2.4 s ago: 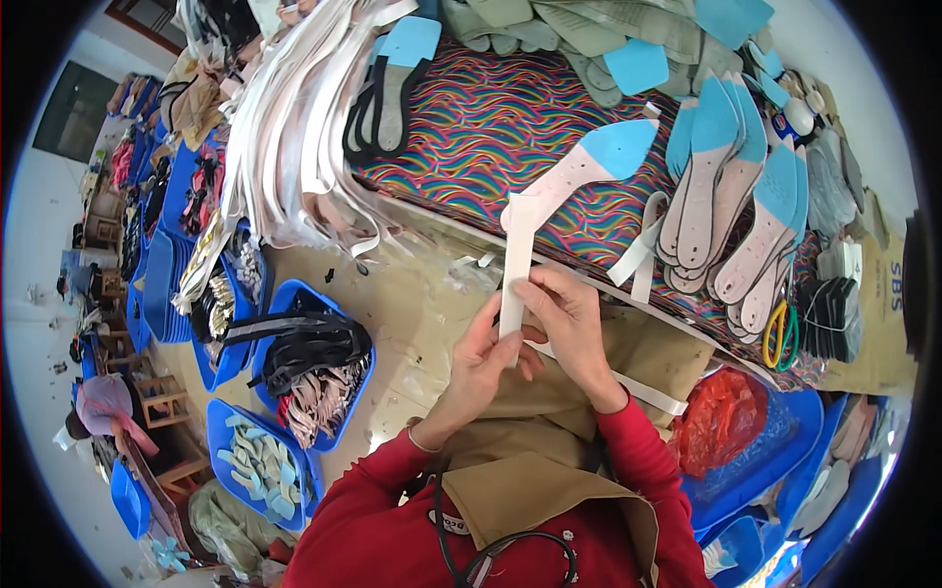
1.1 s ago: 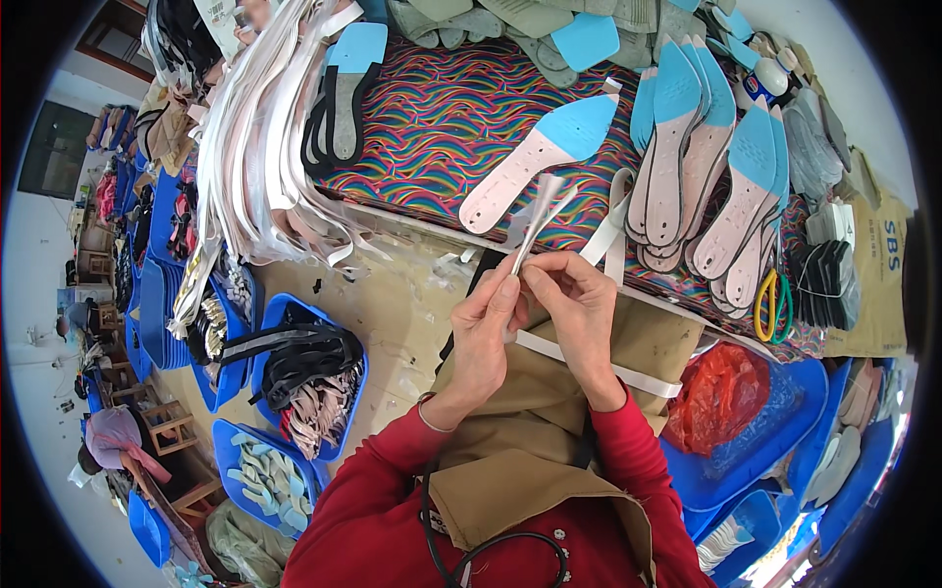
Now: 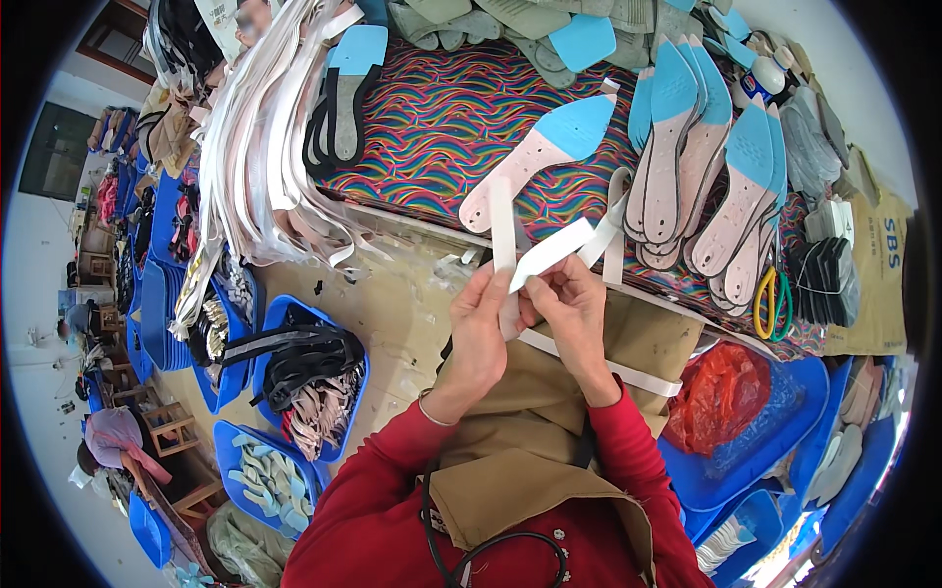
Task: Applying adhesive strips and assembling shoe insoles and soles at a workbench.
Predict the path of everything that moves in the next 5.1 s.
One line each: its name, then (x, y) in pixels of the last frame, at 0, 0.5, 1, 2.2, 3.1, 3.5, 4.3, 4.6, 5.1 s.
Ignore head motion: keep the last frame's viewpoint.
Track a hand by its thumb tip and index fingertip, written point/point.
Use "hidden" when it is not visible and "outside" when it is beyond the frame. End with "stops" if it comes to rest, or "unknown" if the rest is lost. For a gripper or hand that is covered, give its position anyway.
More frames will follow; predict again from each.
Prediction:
pink insole with blue toe: (536, 156) (536, 156) (536, 156) (587, 282) (598, 286) (611, 302) (621, 275) (639, 261) (633, 230)
white adhesive strip: (548, 256) (609, 356) (723, 422) (649, 281) (652, 280) (644, 342) (645, 299) (662, 292) (660, 261)
translucent backing strip: (503, 243) (410, 313) (428, 373) (636, 380) stops
left hand: (501, 276)/(521, 262) (340, 295)/(347, 278) (318, 351)/(321, 353) (599, 279)/(603, 266) (607, 296)/(612, 278) (622, 319)/(630, 302) (636, 281)/(645, 261) (655, 271)/(666, 253) (643, 267)/(656, 255)
right hand: (530, 288)/(528, 284) (822, 358)/(819, 339) (835, 458)/(840, 450) (644, 296)/(642, 272) (647, 305)/(645, 283) (652, 304)/(648, 297) (624, 340)/(625, 311) (637, 330)/(633, 309) (632, 344)/(638, 323)

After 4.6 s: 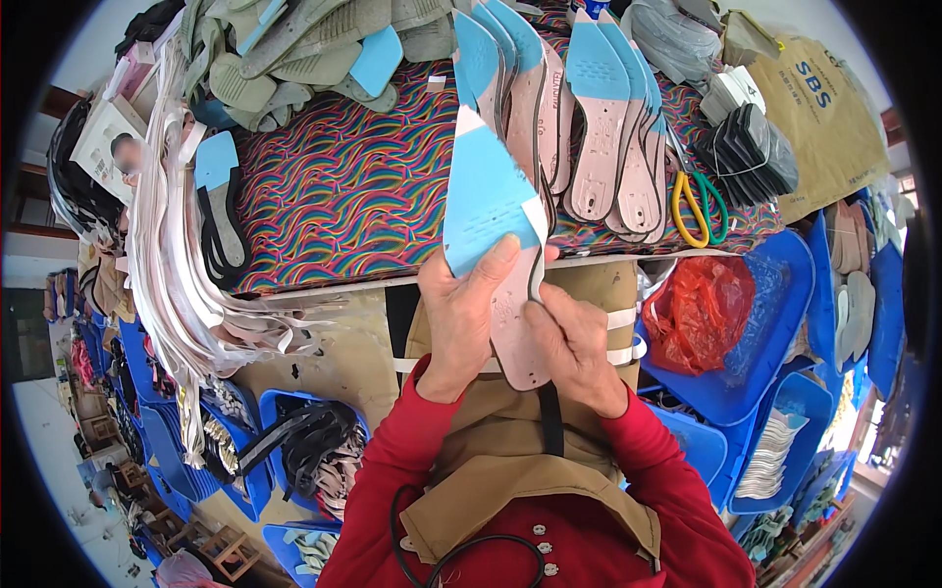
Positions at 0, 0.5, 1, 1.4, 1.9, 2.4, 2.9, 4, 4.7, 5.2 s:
pink insole with blue toe: (499, 247) (483, 221) (509, 256) (511, 261) (427, 217) (371, 249) (359, 262) (509, 365) (456, 344) (449, 319)
white adhesive strip: (539, 265) (528, 234) (575, 251) (575, 253) (493, 237) (548, 326) (551, 316) (581, 338) (538, 314) (541, 307)
left hand: (513, 252)/(522, 226) (502, 252)/(521, 230) (557, 306)/(560, 279) (564, 316)/(566, 279) (504, 253)/(511, 233) (395, 213)/(424, 231) (483, 273)/(498, 272) (509, 374)/(501, 359) (531, 296)/(538, 250) (490, 255)/(505, 232)
right hand: (535, 311)/(520, 294) (540, 324)/(536, 302) (556, 278)/(552, 279) (566, 272)/(554, 271) (542, 308)/(531, 270) (534, 355)/(528, 331) (536, 332)/(537, 320) (646, 328)/(641, 307) (555, 333)/(556, 329) (546, 323)/(549, 314)

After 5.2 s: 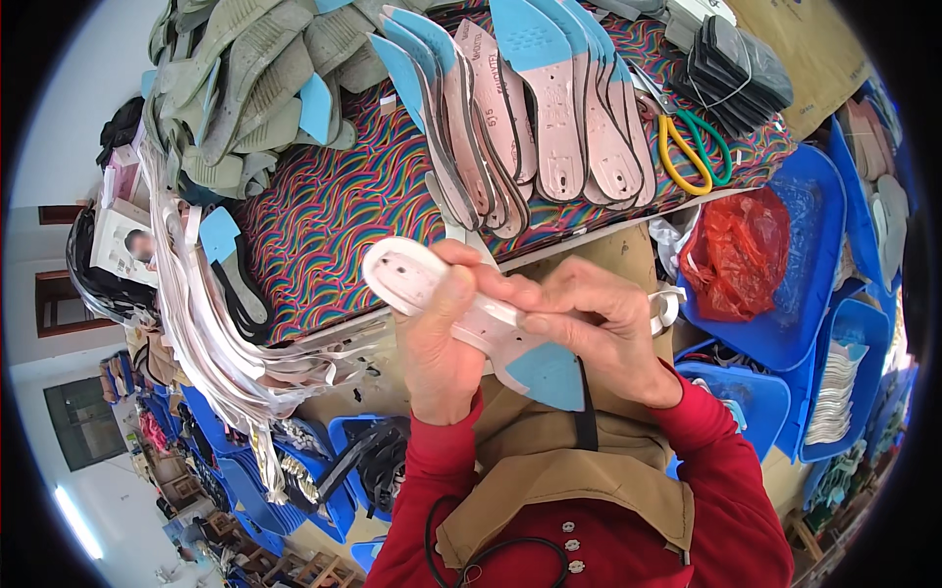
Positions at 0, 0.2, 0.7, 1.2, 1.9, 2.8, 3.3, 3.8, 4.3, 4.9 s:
pink insole with blue toe: (478, 320) (454, 329) (471, 324) (425, 316) (248, 372) (447, 345) (458, 337) (451, 332) (466, 350) (459, 343)
white adhesive strip: (512, 315) (506, 334) (568, 335) (638, 314) (472, 316) (559, 326) (566, 321) (526, 317) (522, 304) (518, 299)
small thread snips: (648, 88) (648, 88) (648, 88) (648, 88) (648, 88) (641, 69) (642, 68) (567, 299) (589, 226) (520, 325)
left hand: (439, 279)/(452, 251) (390, 276)/(408, 256) (485, 295)/(494, 275) (469, 293)/(481, 271) (221, 338)/(224, 333) (399, 291)/(415, 294) (418, 282)/(433, 287) (413, 286)/(428, 288) (428, 295)/(443, 302) (413, 301)/(427, 301)
right hand: (530, 326)/(530, 316) (535, 338)/(543, 329) (537, 333)/(535, 323) (518, 324)/(516, 311) (617, 256)/(609, 245) (653, 103)/(651, 88) (651, 85)/(646, 59) (584, 352)/(581, 319) (588, 266)/(576, 234) (538, 337)/(508, 331)

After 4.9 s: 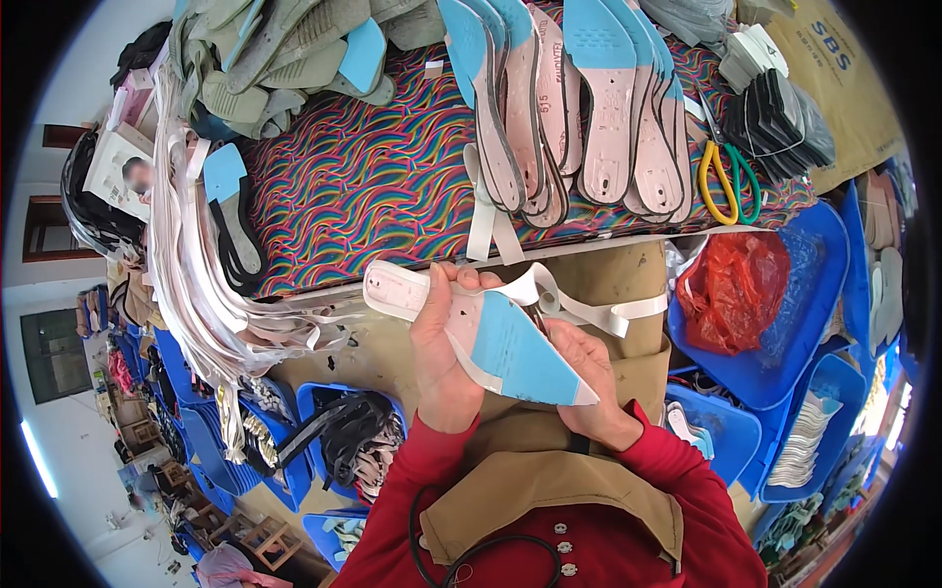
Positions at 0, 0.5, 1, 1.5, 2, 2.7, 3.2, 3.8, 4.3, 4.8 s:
pink insole with blue toe: (474, 326) (485, 329) (472, 311) (472, 308) (494, 302) (495, 296) (543, 329) (551, 317) (539, 319) (522, 334)
white adhesive strip: (545, 291) (554, 289) (551, 274) hidden hidden hidden (600, 322) stops
small thread snips: (539, 318) (541, 296) (589, 310) (587, 294) (598, 315) (602, 335) (611, 258) (622, 243) (616, 205) (586, 228)
left hand: (432, 274)/(448, 277) (449, 278)/(466, 281) (479, 281)/(491, 276) (511, 300)/(516, 286) (539, 297)/(544, 287) (554, 312)/(561, 297) (579, 339)/(583, 326) (578, 337)/(577, 320) (515, 276)/(584, 299) (508, 284)/(549, 278)
right hand: (555, 333)/(523, 322) (557, 323)/(529, 317) (560, 307)/(554, 300) (558, 318)/(570, 337) (566, 324)/(582, 338) (565, 332)/(579, 346) (566, 263)/(584, 280) (573, 252)/(570, 262) (564, 218)/(557, 226) (553, 236)/(552, 250)

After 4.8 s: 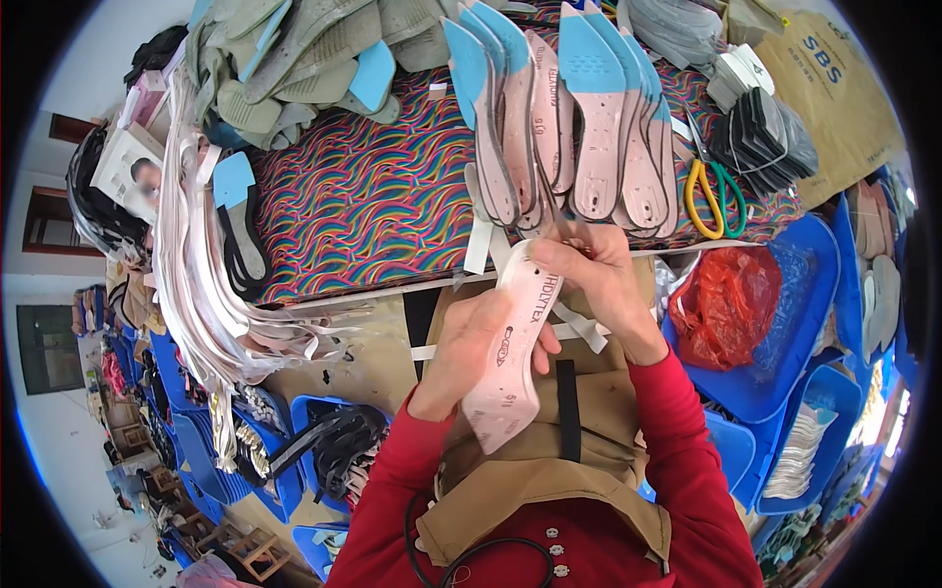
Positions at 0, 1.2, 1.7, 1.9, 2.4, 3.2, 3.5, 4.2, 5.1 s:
pink insole with blue toe: (515, 341) (325, 227) stops
white adhesive strip: (584, 326) (584, 326) (672, 310) (773, 306) (803, 347) (613, 300) (604, 292) (524, 180) (475, 223)
translucent backing strip: (427, 353) (427, 353) (600, 352) (643, 349) (697, 392) (549, 389) stops
small thread snips: (574, 240) (572, 310) (763, 288) (880, 306) hidden (674, 401) (665, 321) (573, 179) (620, 170)
left hand: (502, 293)/(541, 289) (454, 322)/(456, 305) (492, 388)/(494, 384) (488, 397)/(491, 394) (557, 413)/(565, 403) (571, 254)/(595, 248) (570, 266)/(571, 254) (485, 143)/(465, 125) (473, 152)/(473, 109)
right hand: (544, 249)/(543, 262) (583, 321)/(591, 311) (744, 295)/(743, 294) (866, 296)/(869, 296) unknown

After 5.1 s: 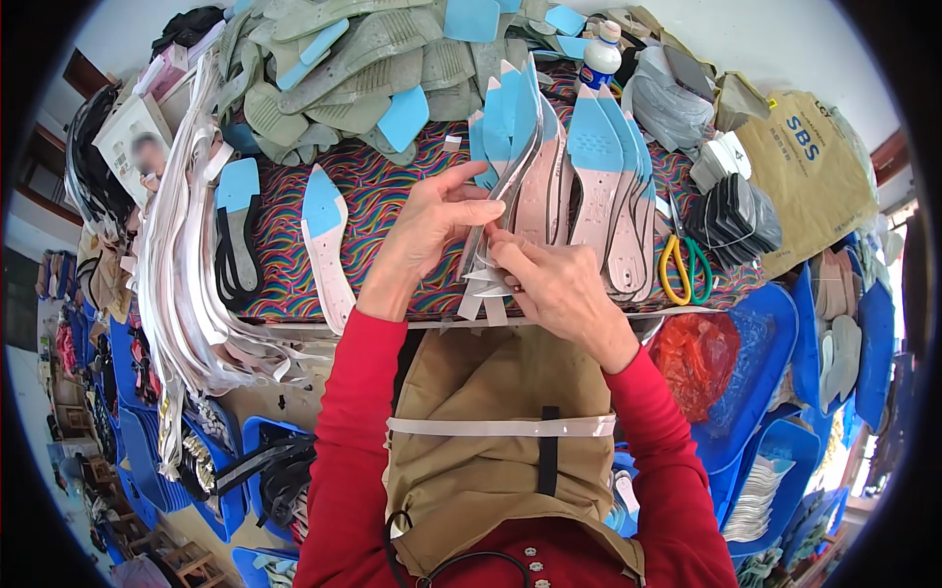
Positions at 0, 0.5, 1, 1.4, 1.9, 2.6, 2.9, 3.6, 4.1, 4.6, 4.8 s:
pink insole with blue toe: (508, 184) (426, 227) (523, 333) (530, 334) (543, 337) (542, 317) (562, 302) (558, 296) (568, 324) (574, 325) (509, 269)
white adhesive strip: (493, 273) (593, 271) (584, 316) (583, 312) (581, 346) (576, 321) (595, 311) (600, 318) (605, 338) (610, 335) (555, 323)
small thread snips: (612, 241) (633, 239) (615, 329) (608, 342) (614, 323) (579, 376) (597, 365) (639, 366) (636, 334) (642, 322) (607, 368)
left hand: (488, 208)/(489, 168) (457, 285)/(447, 229) (533, 341)/(536, 333) (538, 338)/(540, 333) (552, 345)/(554, 334) (551, 324)/(555, 306) (571, 318)/(581, 298) (564, 337)/(586, 329) (585, 377)/(591, 345) (585, 377)/(592, 364) (556, 324)/(558, 300)
right hand: (526, 275)/(513, 254) (599, 258)/(602, 237) (584, 330)/(582, 312) (577, 333)/(574, 317) (579, 323)/(572, 311) (556, 372)/(553, 348) (572, 352)/(571, 341) (587, 377)/(589, 360) (588, 342)/(592, 348) (609, 320)/(605, 317) (574, 373)/(572, 354)

